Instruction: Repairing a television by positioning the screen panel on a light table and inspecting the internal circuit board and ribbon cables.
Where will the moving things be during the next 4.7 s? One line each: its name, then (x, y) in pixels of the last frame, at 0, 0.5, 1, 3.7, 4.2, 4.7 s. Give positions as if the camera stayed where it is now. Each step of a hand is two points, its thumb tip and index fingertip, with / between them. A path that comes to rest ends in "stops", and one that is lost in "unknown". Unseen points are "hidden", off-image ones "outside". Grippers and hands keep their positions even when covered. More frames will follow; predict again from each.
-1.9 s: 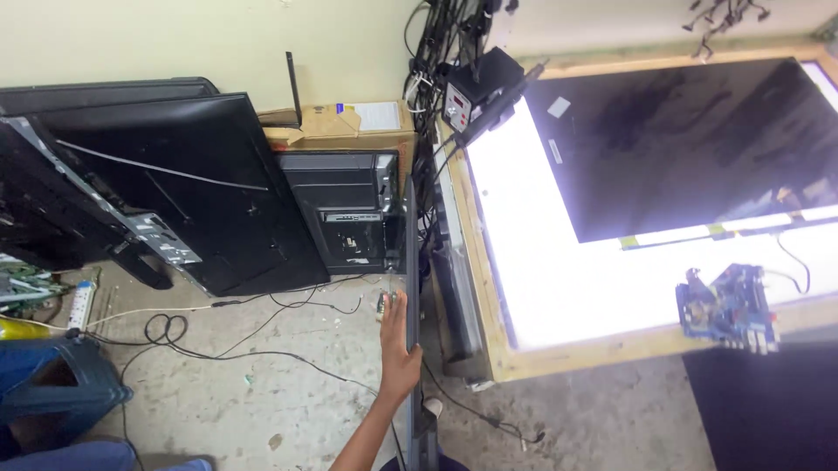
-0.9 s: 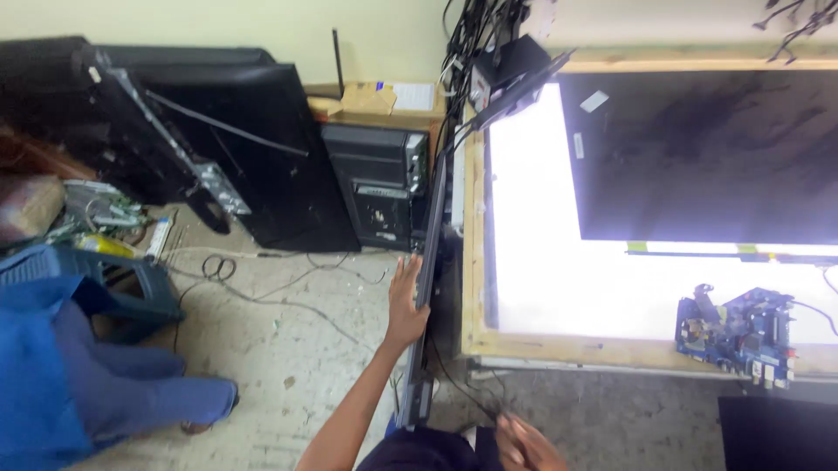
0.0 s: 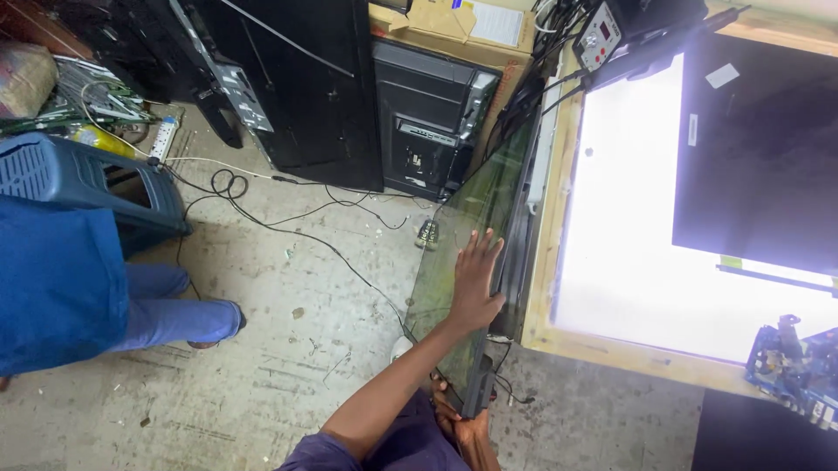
black power cord with white connector: hidden hidden hidden outside outside (768, 263)
left hand: (497, 294)/(503, 239) (497, 292)/(497, 236) (507, 311)/(501, 259) outside outside/(735, 448) (581, 152)/(559, 166)
right hand: (478, 377)/(445, 379) (488, 377)/(446, 383) (504, 402)/(470, 404) outside unknown

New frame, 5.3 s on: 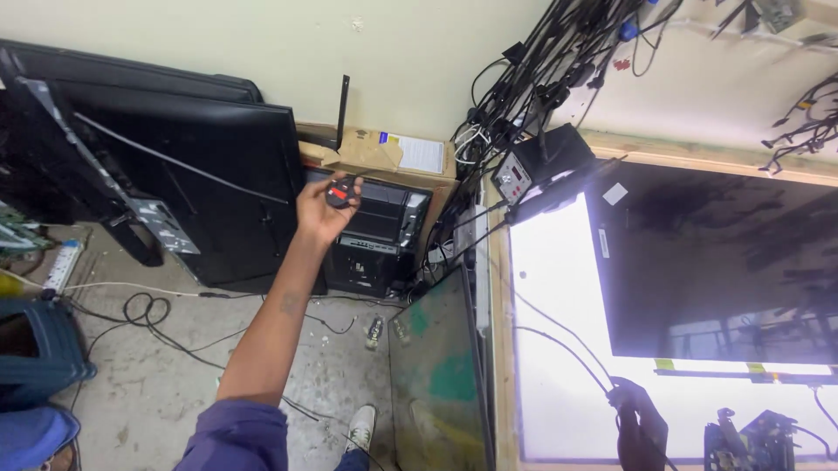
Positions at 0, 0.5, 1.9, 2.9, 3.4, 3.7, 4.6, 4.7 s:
black power cord with white connector: (537, 311) (509, 307) (514, 313) (653, 416) outside outside (670, 443) (666, 442)
left hand: (333, 183)/(343, 179) (394, 209)/(396, 219) (472, 228)/(472, 238) (444, 290)/(445, 285) outside outside outside outside
right hand: (624, 399)/(611, 383) (564, 375)/(563, 359) (551, 367)/(556, 349) (625, 417)/(630, 379) outside outside outside outside

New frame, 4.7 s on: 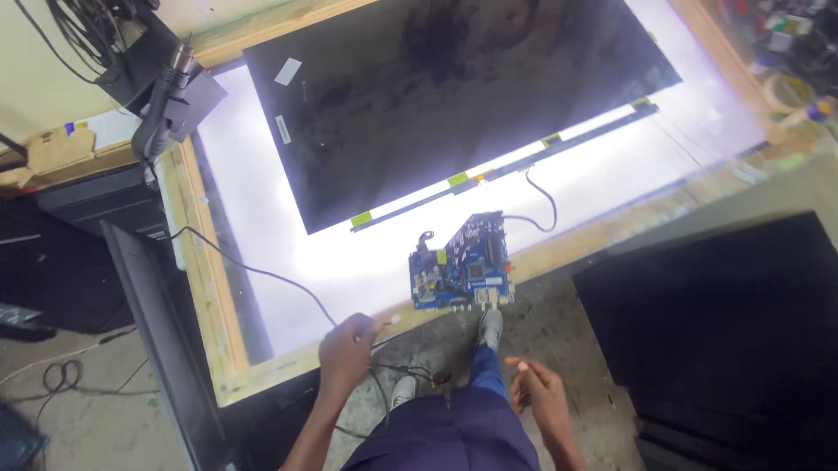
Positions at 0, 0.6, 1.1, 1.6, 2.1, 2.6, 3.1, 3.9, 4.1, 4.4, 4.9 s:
black power cord with white connector: (288, 280) (302, 267) (284, 273) (280, 267) (285, 271) (283, 270) (283, 280) (284, 288) stops
left hand: (378, 323)/(376, 330) (383, 308)/(381, 312) (403, 293)/(402, 295) (402, 288)/(403, 290) (407, 291)/(408, 291) (410, 290)/(411, 291) (414, 294)/(414, 293) (421, 300)/(423, 300) (422, 300)/(424, 301) (420, 296)/(422, 296) (415, 292)/(417, 294)
right hand: (520, 361)/(504, 360) (509, 267)/(527, 268) (508, 262)/(523, 255) (509, 257)/(518, 254) (510, 256)/(518, 255) (512, 258)/(522, 258) stops

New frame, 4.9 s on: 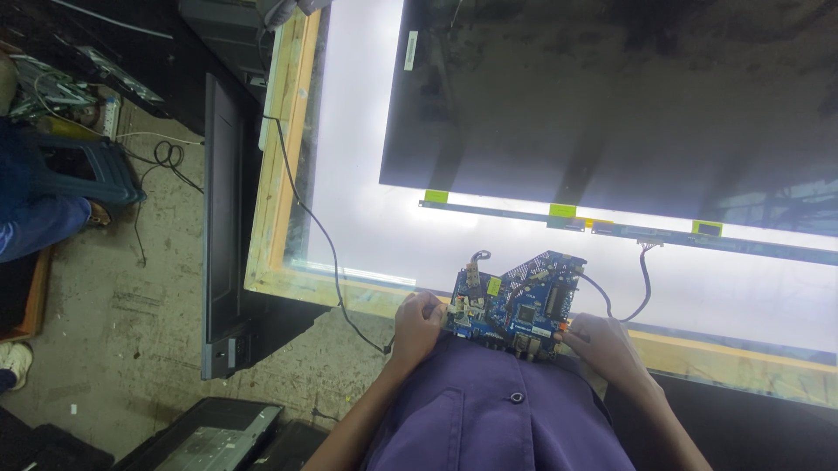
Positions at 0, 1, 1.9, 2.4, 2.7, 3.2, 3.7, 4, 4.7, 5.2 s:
black power cord with white connector: (326, 235) (326, 244) (324, 248) stops
left hand: (441, 306)/(442, 307) (476, 315)/(460, 300) (451, 292)/(450, 293) (448, 292)/(445, 289) (447, 295)/(445, 294) stops
right hand: (558, 330)/(572, 335) (481, 302)/(484, 293) (477, 305)/(472, 298) (476, 305)/(470, 298) (475, 307)/(469, 299) (469, 315)/(469, 300) stops

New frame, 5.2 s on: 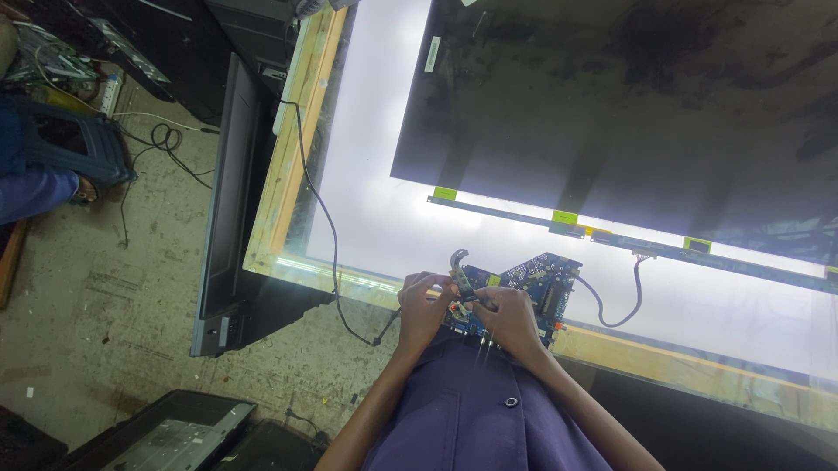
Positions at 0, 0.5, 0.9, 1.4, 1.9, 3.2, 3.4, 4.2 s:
black power cord with white connector: (334, 234) (336, 233) (369, 223) (391, 222) (414, 200) stops
left hand: (456, 285)/(455, 285) (458, 285)/(455, 284) (454, 282)/(458, 279) (453, 282)/(459, 277) (417, 258)/(427, 265) (409, 248)/(420, 259) (409, 248)/(421, 259) (386, 240)/(394, 255)
right hand: (470, 306)/(471, 295) (466, 305)/(470, 292) (476, 300)/(475, 287) (484, 304)/(486, 277) (637, 293)/(629, 319) (688, 262)/(719, 234) (688, 261)/(720, 233) outside

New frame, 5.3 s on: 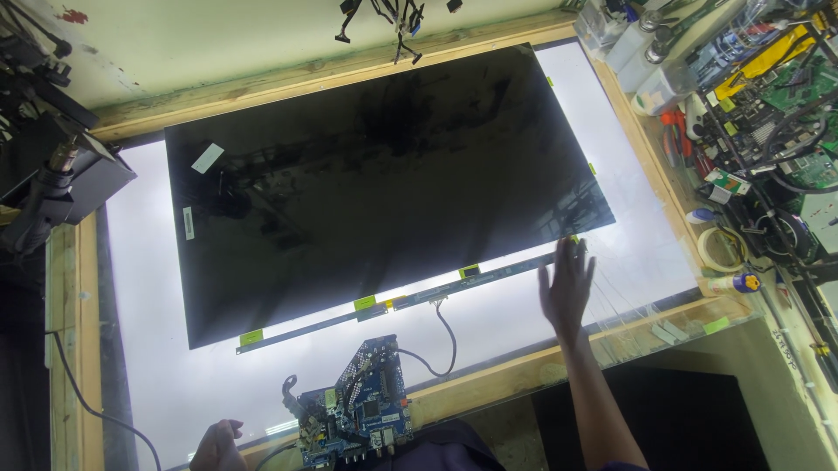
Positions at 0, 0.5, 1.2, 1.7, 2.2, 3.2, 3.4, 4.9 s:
left hand: (214, 432)/(235, 433) (224, 422)/(241, 424) (221, 423)/(243, 426) (222, 424)/(244, 427) (220, 424)/(242, 427) (219, 425)/(241, 430) (221, 426)/(242, 431) (348, 332)/(366, 305)
right hand: (537, 262)/(554, 240) (459, 305)/(463, 272) (459, 303)/(464, 271) (457, 304)/(465, 269) (457, 305)/(464, 270) (458, 305)/(464, 271) stops

